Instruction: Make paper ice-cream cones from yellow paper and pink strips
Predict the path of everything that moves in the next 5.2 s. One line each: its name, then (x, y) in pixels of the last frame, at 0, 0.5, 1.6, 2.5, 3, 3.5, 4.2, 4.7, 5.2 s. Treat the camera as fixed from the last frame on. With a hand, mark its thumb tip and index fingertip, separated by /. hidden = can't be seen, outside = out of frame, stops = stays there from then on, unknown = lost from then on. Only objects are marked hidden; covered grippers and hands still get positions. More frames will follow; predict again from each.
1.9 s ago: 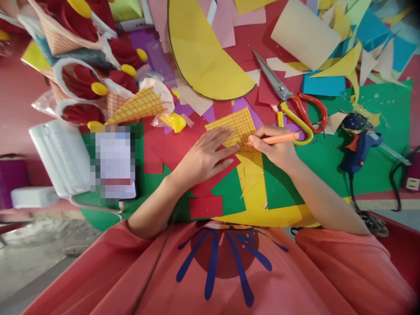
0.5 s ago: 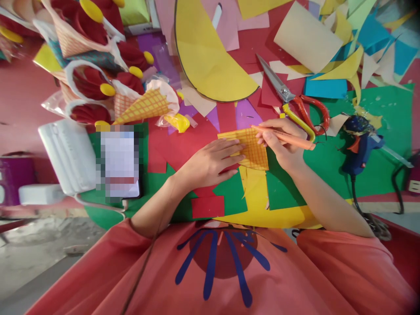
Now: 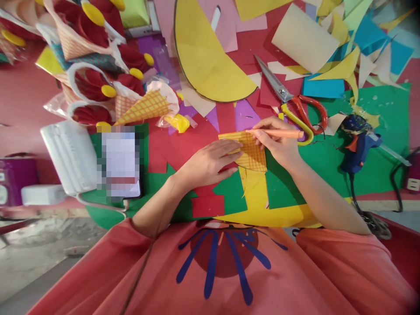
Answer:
yellow paper with orange grid pattern: (247, 150) (247, 149) (248, 146) (246, 140) (245, 136) (244, 134) (242, 131) stops
left hand: (236, 167)/(243, 155) (237, 167)/(242, 154) (235, 164)/(243, 150) (233, 160)/(240, 149) (232, 158)/(239, 147) unknown
right hand: (254, 131)/(253, 131) (250, 133)/(250, 136) (262, 129)/(259, 130) (250, 137)/(253, 143) (255, 133)/(255, 137) (251, 137)/(252, 142) (255, 135)/(256, 140) (249, 139)/(253, 144) (251, 137)/(257, 146)

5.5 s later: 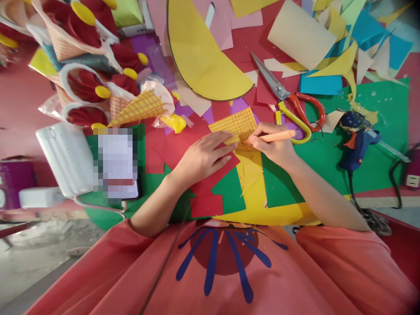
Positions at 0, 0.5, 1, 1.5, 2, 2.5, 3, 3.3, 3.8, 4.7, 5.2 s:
yellow paper with orange grid pattern: (239, 129) (239, 130) (249, 151) (250, 155) (250, 155) (250, 152) (248, 146) (248, 145) (247, 140) (246, 139) (244, 135)
orange marker pen: (271, 137) (279, 132) (293, 134) (274, 137) (273, 137) (285, 137) (270, 137) (269, 137) (274, 137) (271, 138) (270, 138)
left hand: (229, 156)/(236, 146) (229, 156)/(237, 146) (233, 167)/(240, 158) (233, 169)/(242, 161) (234, 169)/(242, 160) (234, 167)/(241, 157) (233, 163)/(238, 151) (233, 163)/(238, 151) (232, 161)/(238, 144) (231, 158)/(237, 145) (230, 158)/(236, 146)
right hand: (245, 138)/(254, 146) (251, 136)/(261, 145) (272, 124)/(263, 123) (250, 132)/(249, 140) (249, 132)/(250, 141) (259, 129)/(255, 134) (251, 130)/(247, 137) (249, 132)/(245, 139) (256, 131)/(249, 133) (249, 135)/(249, 144) (250, 134)/(246, 139)

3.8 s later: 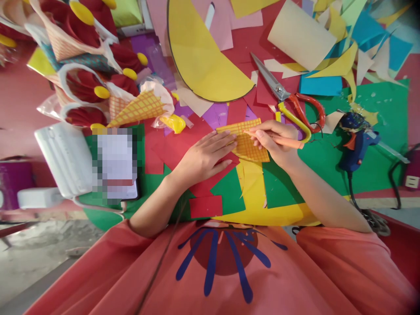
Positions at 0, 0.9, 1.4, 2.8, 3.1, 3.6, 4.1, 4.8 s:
yellow paper with orange grid pattern: (247, 141) (245, 139) (244, 136) (242, 129) (242, 129) (242, 130) (251, 150) (251, 151)
left hand: (232, 162)/(238, 145) (231, 159)/(237, 146) (230, 158)/(236, 146) (231, 158)/(236, 147) (231, 158)/(236, 147) (229, 158)/(236, 147) (232, 169)/(240, 160) (233, 168)/(240, 160)
right hand: (255, 131)/(249, 133) (248, 136)/(249, 145) (250, 134)/(246, 140) (249, 135)/(249, 144) (249, 138)/(250, 147) (254, 133)/(255, 143) (253, 132)/(249, 138) (247, 133)/(247, 142)

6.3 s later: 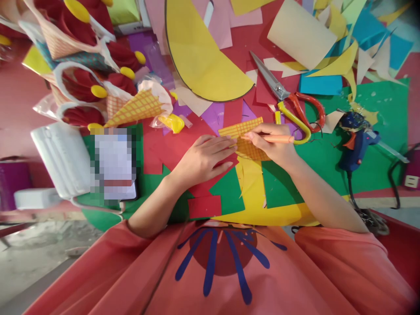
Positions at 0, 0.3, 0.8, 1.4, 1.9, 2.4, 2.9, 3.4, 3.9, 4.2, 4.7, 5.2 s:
yellow paper with orange grid pattern: (247, 139) (248, 139) (245, 131) (245, 131) (245, 131) (251, 140) (254, 150) (253, 149) (254, 150) (255, 150) (252, 141) (252, 141)
orange marker pen: (268, 138) (272, 138) (270, 139) (271, 138) (271, 139) (283, 134) (269, 138) (270, 137) (270, 138) (276, 138) (269, 139) (271, 139)
left hand: (232, 162)/(237, 149) (232, 162)/(237, 150) (230, 160)/(235, 148) (230, 160)/(235, 149) (230, 160)/(235, 149) (231, 164)/(238, 151) (234, 172)/(242, 160) (234, 172)/(242, 159) (233, 172)/(241, 159) (233, 168)/(238, 154) (231, 159)/(236, 148) (231, 159)/(236, 147)
right hand: (247, 134)/(248, 143) (248, 137)/(250, 146) (248, 134)/(249, 143) (249, 136)/(251, 145) (250, 141)/(253, 149) (261, 125)/(256, 134) (249, 133)/(247, 139) (248, 133)/(249, 143) (248, 134)/(249, 143) (253, 133)/(252, 144) (248, 133)/(247, 140) (248, 137)/(249, 147)

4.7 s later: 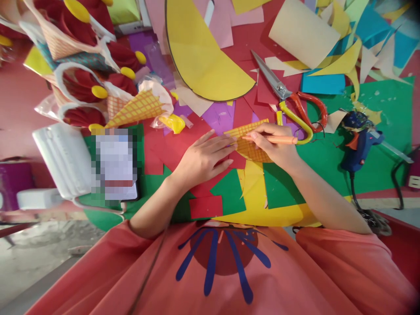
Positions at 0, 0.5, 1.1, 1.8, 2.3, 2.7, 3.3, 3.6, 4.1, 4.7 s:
yellow paper with orange grid pattern: (253, 141) (253, 141) (252, 133) (252, 133) (252, 133) (260, 149) (259, 149) (260, 149) (259, 149) (255, 139)
orange marker pen: (270, 139) (273, 140) (271, 139) (273, 140) (288, 134) (277, 136) (270, 136) (270, 136) (277, 137) (269, 139)
left hand: (232, 160)/(237, 148) (232, 159)/(237, 147) (230, 159)/(237, 147) (230, 158)/(237, 147) (230, 158)/(237, 148) (234, 168)/(241, 157) (235, 166)/(241, 154) (235, 166)/(241, 155) (234, 165)/(240, 153) (232, 159)/(237, 148)
right hand: (250, 134)/(248, 140) (249, 138)/(251, 147) (250, 134)/(250, 142) (251, 140)/(253, 149) (265, 126)/(261, 136) (253, 134)/(249, 133) (248, 135)/(246, 139) (247, 134)/(244, 137) (251, 136)/(251, 144) (246, 136)/(247, 141)

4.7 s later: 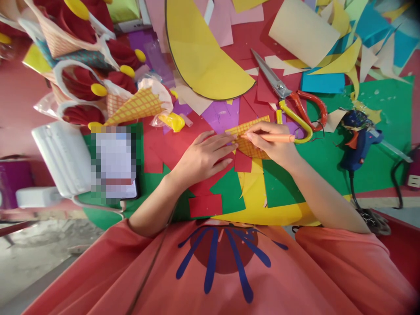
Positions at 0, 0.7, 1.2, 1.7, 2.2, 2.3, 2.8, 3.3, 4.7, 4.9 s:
yellow paper with orange grid pattern: (255, 138) (255, 138) (255, 138) (256, 140) (259, 151) (259, 151) (259, 151) (259, 152) (257, 143) (257, 143)
orange marker pen: (268, 137) (271, 139) (271, 141) (288, 128) (271, 137) (270, 137) (271, 138) (269, 139) (269, 141) (270, 142)
right hand: (246, 135)/(246, 140) (246, 137)/(250, 145) (248, 144)/(255, 152) (267, 120)/(260, 120) (251, 133)/(248, 136) (250, 134)/(247, 136) (247, 136)/(247, 141) (247, 137)/(248, 142) (249, 138)/(246, 143) (248, 141)/(247, 148)

